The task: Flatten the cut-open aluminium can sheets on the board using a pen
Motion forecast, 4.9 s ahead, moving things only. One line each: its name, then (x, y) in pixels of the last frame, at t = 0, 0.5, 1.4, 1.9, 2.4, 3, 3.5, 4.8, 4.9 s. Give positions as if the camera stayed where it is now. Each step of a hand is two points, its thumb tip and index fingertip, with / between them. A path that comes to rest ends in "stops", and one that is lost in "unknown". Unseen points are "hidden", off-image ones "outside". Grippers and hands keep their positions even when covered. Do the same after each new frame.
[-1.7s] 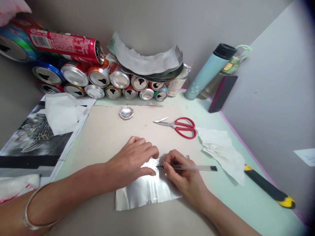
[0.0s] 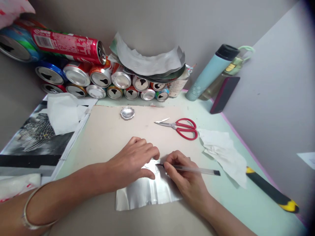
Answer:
clear ballpoint pen with black ends: (188, 168) (187, 170) (186, 170) (188, 170) (187, 171) (188, 170) (188, 171) (193, 162) (198, 164)
right hand: (166, 162)/(169, 170) (164, 162)/(166, 170) (163, 163)/(167, 172) (164, 163)/(167, 171) (164, 165)/(167, 172) (164, 165)/(168, 172) (164, 166)/(169, 175) (172, 157)/(176, 168) (175, 156)/(179, 168)

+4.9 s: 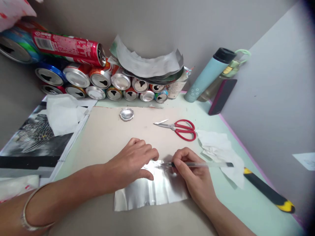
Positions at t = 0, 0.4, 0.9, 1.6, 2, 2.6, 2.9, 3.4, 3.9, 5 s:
clear ballpoint pen with black ends: (196, 165) (196, 181) (198, 175) (187, 177) (187, 177) (187, 177) (188, 178) (187, 179) (189, 180) (189, 181)
right hand: (174, 157)/(178, 168) (170, 168)/(175, 180) (168, 165)/(171, 172) (164, 165)/(166, 173) (163, 166)/(166, 175) (163, 167)/(166, 176) (164, 168)/(167, 176) (163, 168)/(167, 177) (164, 169)/(169, 178) (163, 172)/(169, 180)

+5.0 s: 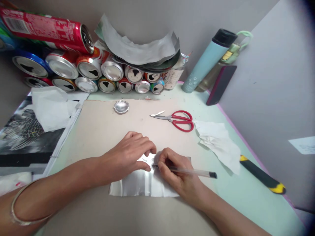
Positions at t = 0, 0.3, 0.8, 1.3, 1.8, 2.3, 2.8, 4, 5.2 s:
clear ballpoint pen with black ends: (185, 170) (185, 170) (190, 147) (191, 147) (187, 158) (192, 159) (184, 162) (183, 164) (183, 165)
left hand: (150, 167)/(151, 157) (150, 168)/(151, 157) (149, 172)/(152, 153) (145, 181)/(153, 152) (144, 178)/(149, 155) (144, 168)/(150, 154) stops
right hand: (160, 163)/(165, 171) (161, 164)/(166, 172) (175, 141)/(181, 151) (174, 141)/(180, 151) (163, 153)/(168, 161) (166, 150)/(171, 158) (159, 155)/(163, 162) (158, 157)/(162, 164) (159, 159)/(164, 166)

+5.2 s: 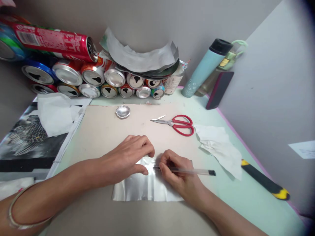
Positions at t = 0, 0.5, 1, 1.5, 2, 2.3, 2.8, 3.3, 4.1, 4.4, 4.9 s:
clear ballpoint pen with black ends: (185, 170) (185, 171) (185, 171) (184, 172) (187, 164) (184, 167) (183, 167) (183, 168) (184, 170) stops

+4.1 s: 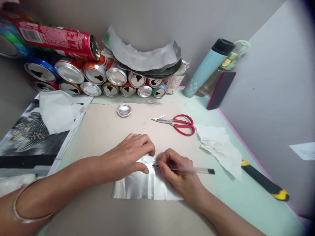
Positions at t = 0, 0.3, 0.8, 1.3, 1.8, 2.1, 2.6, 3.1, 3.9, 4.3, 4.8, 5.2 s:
clear ballpoint pen with black ends: (184, 168) (184, 169) (185, 169) (184, 166) (183, 168) (183, 169) (183, 170) (183, 171) (181, 169) (181, 170) (208, 156) (226, 147)
right hand: (160, 162)/(164, 169) (160, 162)/(164, 170) (160, 162)/(164, 170) (160, 160)/(164, 167) (158, 162)/(162, 167) (159, 161)/(163, 168) (159, 162)/(163, 170) (159, 163)/(163, 171) (157, 162)/(162, 168) (157, 164)/(161, 171) (191, 148)/(187, 153) (209, 131)/(197, 131)

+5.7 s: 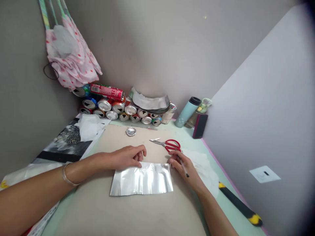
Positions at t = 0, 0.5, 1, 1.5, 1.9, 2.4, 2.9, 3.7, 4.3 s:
clear ballpoint pen with black ends: (182, 163) (183, 162) (190, 161) (188, 162) (178, 169) (179, 170) (159, 181) (169, 175) (168, 178)
cut-open aluminium can sheet, silver with a green printed side: (142, 179) (144, 175) (147, 166) (149, 155) (140, 169) (142, 172) (142, 173) stops
left hand: (141, 167)/(144, 159) (143, 160)/(144, 156) (143, 156)/(144, 151) (137, 174)/(143, 173) (135, 182)/(144, 163) (133, 184)/(145, 166) (141, 186)/(146, 169) stops
right hand: (169, 158)/(169, 155) (170, 157)/(169, 158) (175, 154)/(175, 153) (173, 155)/(174, 153) (163, 165)/(163, 161) (169, 161)/(165, 154) (150, 176)/(146, 170) (154, 174)/(157, 178) (153, 175)/(155, 180)

